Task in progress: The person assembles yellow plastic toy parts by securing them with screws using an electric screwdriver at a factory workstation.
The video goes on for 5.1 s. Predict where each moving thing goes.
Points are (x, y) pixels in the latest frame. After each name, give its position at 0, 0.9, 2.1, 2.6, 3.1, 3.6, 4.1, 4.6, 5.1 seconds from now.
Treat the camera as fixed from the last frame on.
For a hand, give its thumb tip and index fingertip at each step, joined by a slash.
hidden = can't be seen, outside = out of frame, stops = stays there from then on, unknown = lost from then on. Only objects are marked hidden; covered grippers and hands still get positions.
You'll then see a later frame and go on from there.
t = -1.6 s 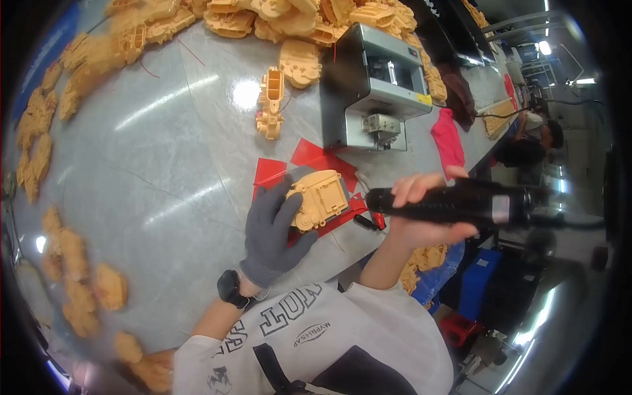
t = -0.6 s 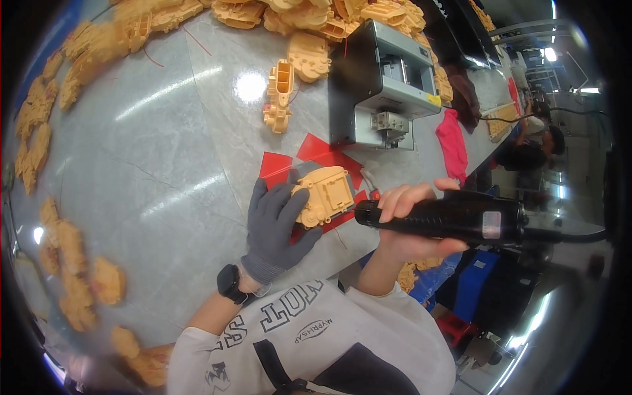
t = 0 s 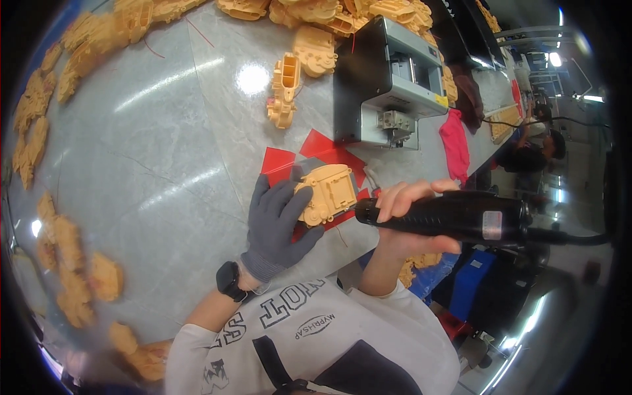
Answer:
black electric screwdriver: (441, 216) (436, 225) (481, 182) (467, 181) (424, 250) (423, 237) (414, 243) (404, 257) (493, 183)
left hand: (313, 227)/(307, 191) (313, 228)/(308, 191) (296, 223)/(303, 191) stops
right hand: (456, 265)/(438, 180) (444, 273)/(430, 190) (504, 223)/(491, 141) (493, 218)/(471, 144) (444, 297)/(416, 207) (443, 284)/(414, 195) (427, 291)/(405, 201) (396, 310)/(386, 222) (510, 218)/(498, 140)

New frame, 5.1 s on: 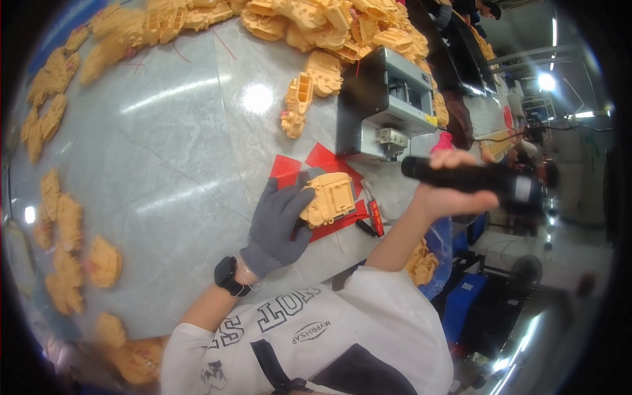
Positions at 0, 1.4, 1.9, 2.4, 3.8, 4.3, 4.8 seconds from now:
black electric screwdriver: (472, 181) (410, 174) (412, 175) (411, 173) (390, 164) (463, 220) (437, 222)
yellow plastic toy housing: (326, 198) (322, 198) (323, 198) hidden (319, 200) (324, 201) (137, 293)
right hand: (489, 207)/(475, 145) (444, 203)/(405, 137) (447, 205)/(409, 137) (445, 201)/(408, 135) (406, 201)/(368, 131) (497, 247)/(486, 190) (470, 237)/(451, 196)

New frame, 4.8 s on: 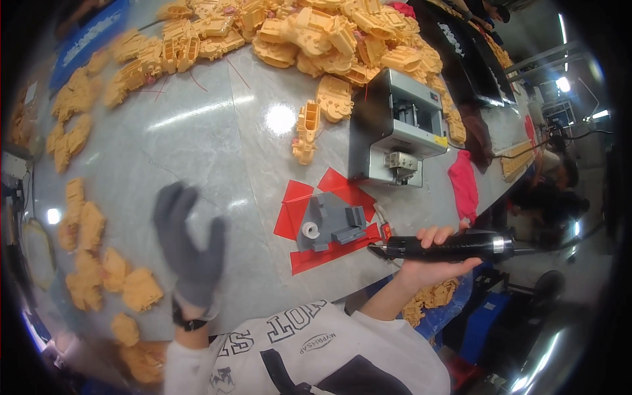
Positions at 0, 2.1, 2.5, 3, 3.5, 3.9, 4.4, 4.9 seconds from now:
black electric screwdriver: (447, 247) (441, 244) (441, 244) (440, 248) (439, 247) (467, 236) (457, 175) (465, 160)
yellow plastic toy housing: (306, 132) (334, 222) stops
left hand: (211, 218)/(187, 192) (327, 255)/(333, 209) (323, 254)/(333, 212) (322, 252)/(334, 217) (318, 254)/(324, 223) (329, 258)/(336, 228) (316, 254)/(318, 219) (313, 253)/(315, 223)
right hand: (481, 263)/(463, 219) (471, 260)/(450, 219) (472, 261)/(451, 219) (470, 264)/(448, 222) (469, 260)/(446, 221) (497, 259)/(480, 206) (468, 188)/(448, 152) (481, 169)/(460, 135)

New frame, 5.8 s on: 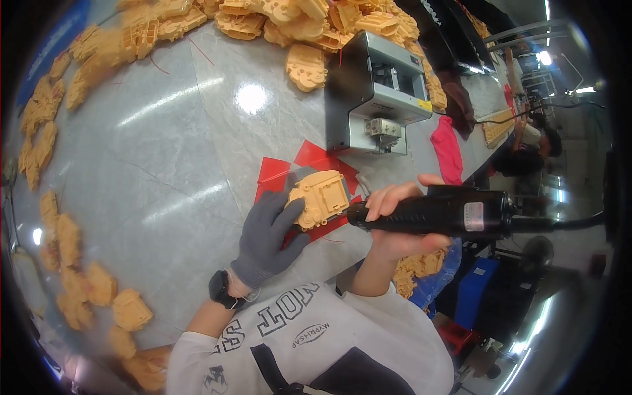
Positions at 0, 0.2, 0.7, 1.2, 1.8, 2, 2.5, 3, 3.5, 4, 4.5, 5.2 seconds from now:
black electric screwdriver: (432, 213) (430, 210) (425, 212) (423, 215) (424, 207) (423, 207) (424, 209) (442, 207) (455, 201) (443, 153) (408, 249) (401, 236)
left hand: (298, 236)/(299, 201) (299, 236)/(300, 201) (298, 236)/(299, 201) (299, 234)/(301, 203) (297, 233)/(300, 200) (297, 233)/(300, 200) (297, 234)/(300, 200) (296, 231)/(297, 196) (300, 234)/(301, 203) (298, 232)/(297, 200) (301, 236)/(301, 200) (311, 232)/(302, 199)
right hand: (450, 254)/(425, 175) (447, 247)/(420, 171) (427, 263)/(412, 176) (430, 265)/(408, 179) (441, 252)/(416, 164) (438, 251)/(415, 165) (444, 252)/(418, 172) (470, 248)/(448, 170) (481, 240)/(461, 154) (473, 170)/(438, 121) (435, 298)/(409, 204) (433, 277)/(400, 194)

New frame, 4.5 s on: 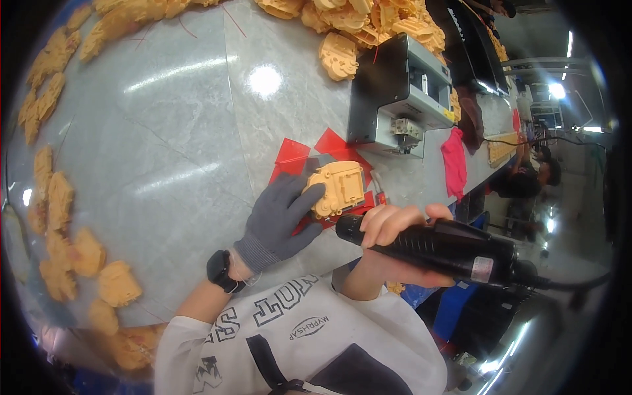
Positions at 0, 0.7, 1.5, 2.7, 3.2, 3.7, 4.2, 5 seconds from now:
black electric screwdriver: (428, 247) (422, 234) (425, 234) (422, 234) (426, 238) (426, 235) (426, 230) (424, 228)
right hand: (446, 296)/(434, 204) (446, 277)/(426, 193) (451, 275)/(432, 195) (449, 276)/(429, 196) (453, 279)/(437, 198) (454, 277)/(436, 196) (451, 273)/(434, 193) (450, 271)/(432, 189)

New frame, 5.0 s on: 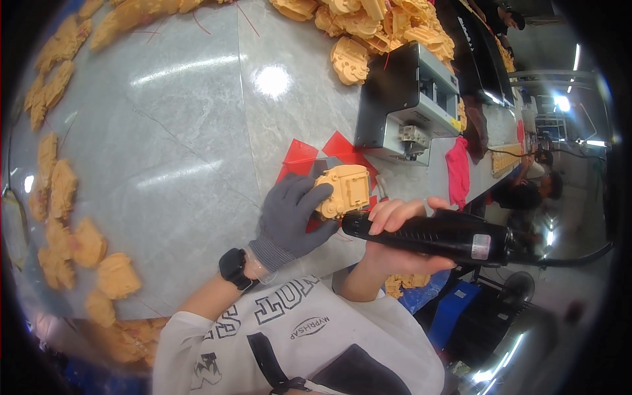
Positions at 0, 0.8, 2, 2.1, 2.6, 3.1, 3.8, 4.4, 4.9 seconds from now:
black electric screwdriver: (428, 234) (428, 220) (430, 236) (430, 238) (430, 236) (432, 237) (431, 235) (431, 235) hidden
right hand: (451, 277)/(438, 196) (459, 253)/(433, 187) (458, 278)/(443, 200) (458, 280)/(446, 200) (460, 275)/(443, 201) stops

